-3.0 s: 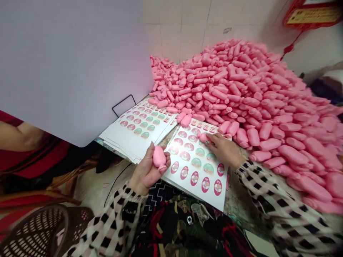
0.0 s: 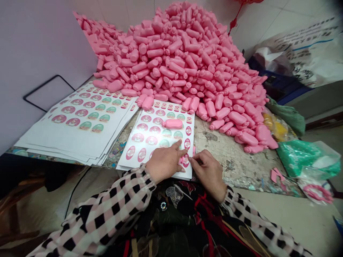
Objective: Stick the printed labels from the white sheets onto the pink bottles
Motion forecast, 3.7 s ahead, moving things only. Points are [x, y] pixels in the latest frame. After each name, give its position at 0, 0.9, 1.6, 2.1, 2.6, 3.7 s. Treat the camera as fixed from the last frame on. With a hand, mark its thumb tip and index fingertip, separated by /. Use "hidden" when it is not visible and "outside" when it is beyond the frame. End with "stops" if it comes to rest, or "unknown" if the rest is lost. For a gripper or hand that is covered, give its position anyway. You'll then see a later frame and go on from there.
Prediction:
pink plastic bottle: hidden [164, 157] [166, 158] [169, 164] hidden hidden
pink plastic bottle: [173, 124] [173, 124] [173, 124] [173, 124] [171, 124] [178, 134]
oval pink printed label: [185, 161] [168, 160] [167, 160] [170, 166] hidden hidden
left hand: [183, 171]/[189, 152] [155, 136]/[174, 144] [168, 143]/[177, 145] [179, 170]/[178, 160] [94, 192]/[97, 187] [184, 139]/[181, 138]
right hand: [192, 157]/[193, 161] [175, 155]/[179, 157] [173, 155]/[177, 158] [172, 155]/[175, 148] [177, 131]/[172, 121] [199, 131]/[197, 131]

